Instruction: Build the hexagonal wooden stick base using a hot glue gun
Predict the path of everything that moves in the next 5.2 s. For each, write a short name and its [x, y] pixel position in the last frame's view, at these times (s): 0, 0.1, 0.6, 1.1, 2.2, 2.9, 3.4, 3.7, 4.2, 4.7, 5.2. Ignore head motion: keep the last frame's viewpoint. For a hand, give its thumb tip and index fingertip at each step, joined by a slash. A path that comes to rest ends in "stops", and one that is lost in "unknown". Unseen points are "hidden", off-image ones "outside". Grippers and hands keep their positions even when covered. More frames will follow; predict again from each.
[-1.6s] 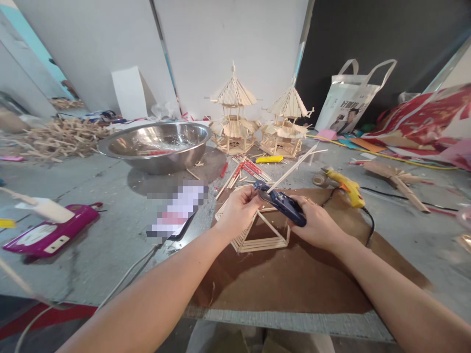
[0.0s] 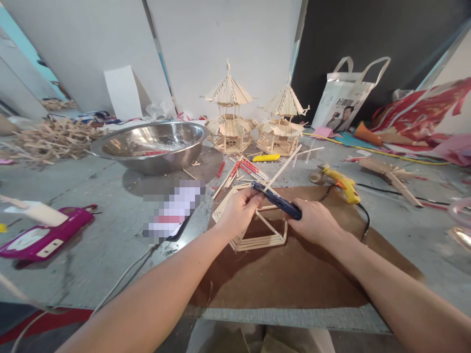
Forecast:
blue-handled cutters: [277, 199] [276, 199] [276, 199] [286, 193] [287, 196] [290, 195] stops
yellow hot glue gun: [343, 183] [343, 183] [343, 183] [343, 183] [343, 183] [343, 183] [343, 183] [345, 186] [350, 187] [345, 181] [337, 172]
short wooden stick: [258, 195] [258, 195] [258, 196] [260, 199] [266, 232] [264, 235] stops
long wooden stick: [284, 166] [282, 166] [280, 167] [300, 176] stops
left hand: [263, 196]/[261, 206] [263, 196]/[261, 207] [263, 196]/[260, 208] [263, 200]/[263, 206] [264, 233]/[262, 239] stops
right hand: [290, 216]/[291, 214] [289, 217]/[290, 214] [287, 214]/[290, 218] [288, 206]/[301, 202] [289, 206]/[305, 199] [290, 202]/[300, 192] [291, 201]/[298, 199] [335, 181]/[338, 182] [351, 192]/[360, 196] unknown

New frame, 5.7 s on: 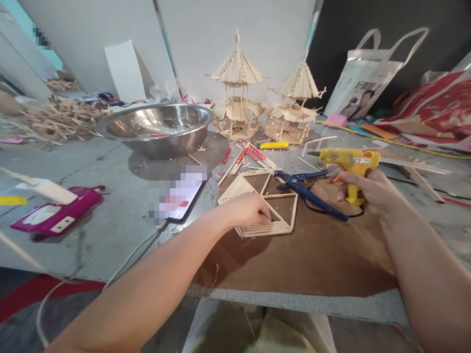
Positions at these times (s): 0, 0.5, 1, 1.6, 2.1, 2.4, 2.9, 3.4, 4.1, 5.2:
yellow hot glue gun: [352, 165] [345, 167] [340, 167] [329, 173] [329, 173] [329, 173] [323, 179] [314, 189] [313, 188] [298, 202]
short wooden stick: [267, 224] [267, 223] [266, 198] [267, 186] [267, 186] [267, 186] [262, 181] [256, 175] stops
left hand: [269, 223]/[270, 225] [269, 223]/[268, 225] [270, 197]/[266, 202] [271, 187]/[268, 194] [271, 186]/[268, 193] [272, 186]/[269, 193] [267, 177]/[264, 182] [260, 171]/[256, 177] [261, 171]/[257, 178] [261, 175]/[259, 179]
right hand: [338, 175]/[336, 178] [334, 179]/[331, 180] [332, 176]/[324, 179] [328, 177]/[319, 188] [329, 177]/[321, 190] [328, 177]/[320, 189] [321, 186]/[316, 195] [310, 199]/[306, 198] [310, 199]/[309, 201] [299, 204]/[306, 221]

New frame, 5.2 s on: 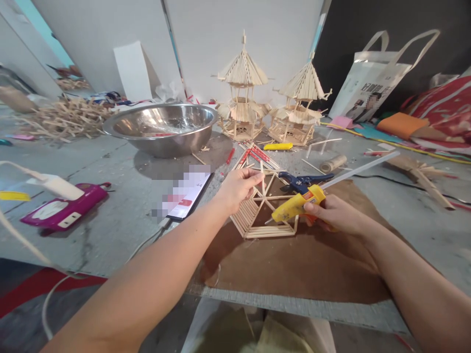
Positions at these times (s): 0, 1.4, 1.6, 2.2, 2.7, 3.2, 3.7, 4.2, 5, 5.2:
yellow hot glue gun: [302, 204] [301, 205] [305, 204] [323, 196] [325, 194] stops
short wooden stick: [263, 178] [265, 180] [267, 188] [270, 209] [269, 220] [270, 222] stops
left hand: [265, 176]/[263, 180] [268, 178]/[266, 183] [272, 185]/[270, 189] [273, 209]/[273, 212] [274, 220]/[273, 224] [272, 221]/[271, 226] [273, 224]/[271, 226] stops
right hand: [302, 206]/[310, 224] [302, 207]/[313, 225] [305, 207]/[316, 225] [323, 199]/[329, 218] [329, 196]/[332, 216] [328, 196]/[330, 214] [327, 197]/[330, 214] [327, 196]/[329, 213] [327, 195]/[327, 212] [328, 195]/[327, 210]

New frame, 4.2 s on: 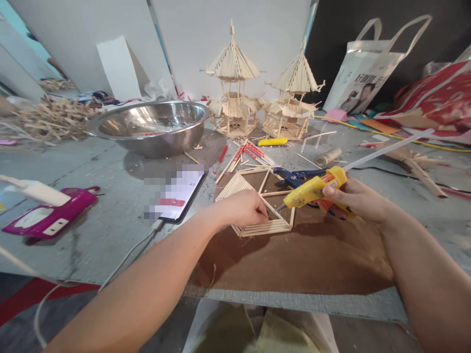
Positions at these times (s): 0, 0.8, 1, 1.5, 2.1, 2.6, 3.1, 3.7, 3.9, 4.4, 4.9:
yellow hot glue gun: [319, 188] [318, 187] [319, 187] [320, 189] [321, 188] [321, 192] [317, 194] [315, 194] [316, 195] [319, 198] [335, 171]
left hand: [267, 223]/[267, 225] [267, 223]/[267, 225] [269, 223]/[266, 224] [270, 221]/[264, 225] [270, 222]/[263, 224] [274, 221]/[264, 222] [271, 220]/[262, 222] [274, 221]/[263, 223] [274, 221]/[262, 224] [274, 221]/[264, 223] [268, 192]/[261, 200]
right hand: [321, 191]/[323, 208] [320, 190]/[321, 207] [322, 189]/[321, 205] [319, 190]/[324, 206] [322, 189]/[326, 207] [320, 194]/[328, 211] [317, 196]/[326, 214] [315, 198]/[324, 214] [315, 198]/[326, 215] [320, 200]/[329, 215] [339, 168]/[334, 185]

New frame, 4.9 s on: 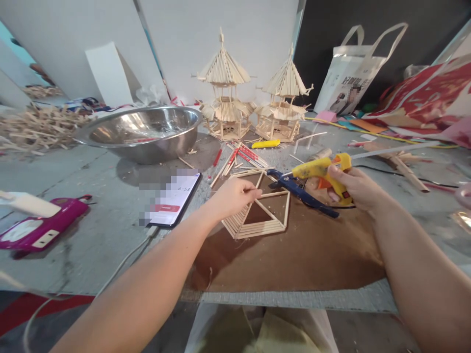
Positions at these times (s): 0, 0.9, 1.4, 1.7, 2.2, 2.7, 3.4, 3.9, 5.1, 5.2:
yellow hot glue gun: [325, 172] [342, 158] [341, 158] [341, 159] [342, 159] [343, 158] [348, 159] hidden [339, 169] [339, 169]
left hand: [262, 194]/[255, 202] [278, 217]/[269, 192] unknown
right hand: [328, 168]/[325, 185] [347, 152]/[339, 161] [345, 153]/[337, 159] [346, 152]/[338, 160] [348, 152]/[337, 160] [350, 152]/[338, 159] [344, 168]/[346, 164] unknown

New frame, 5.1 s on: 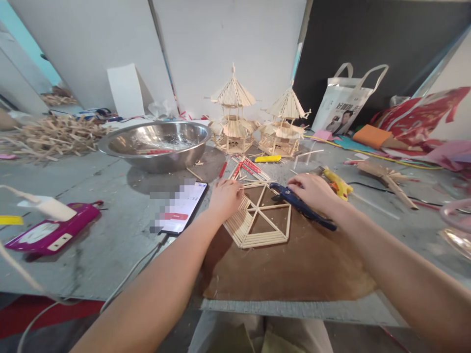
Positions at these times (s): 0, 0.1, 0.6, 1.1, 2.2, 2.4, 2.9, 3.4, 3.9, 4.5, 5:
thin wooden stick: hidden hidden [256, 178] [264, 193] [269, 230] [270, 230] [270, 230] [270, 230] [270, 230] [271, 228] [278, 218]
left hand: [241, 191]/[243, 190] [243, 192]/[245, 192] [244, 193]/[247, 192] [242, 185]/[247, 182] [266, 232]/[258, 234] [265, 232]/[257, 234] [265, 232]/[255, 235] [264, 232]/[253, 235] [263, 232]/[254, 235] [267, 225]/[260, 229] [279, 221]/[275, 223]
right hand: [291, 185]/[287, 186] [282, 181]/[279, 183] [264, 185]/[264, 185] [281, 200]/[280, 204] [283, 227]/[280, 232] [283, 228]/[280, 232] [286, 228]/[280, 233] [285, 230]/[281, 234] [283, 229]/[281, 233] [283, 227]/[283, 231] [284, 219]/[283, 221]

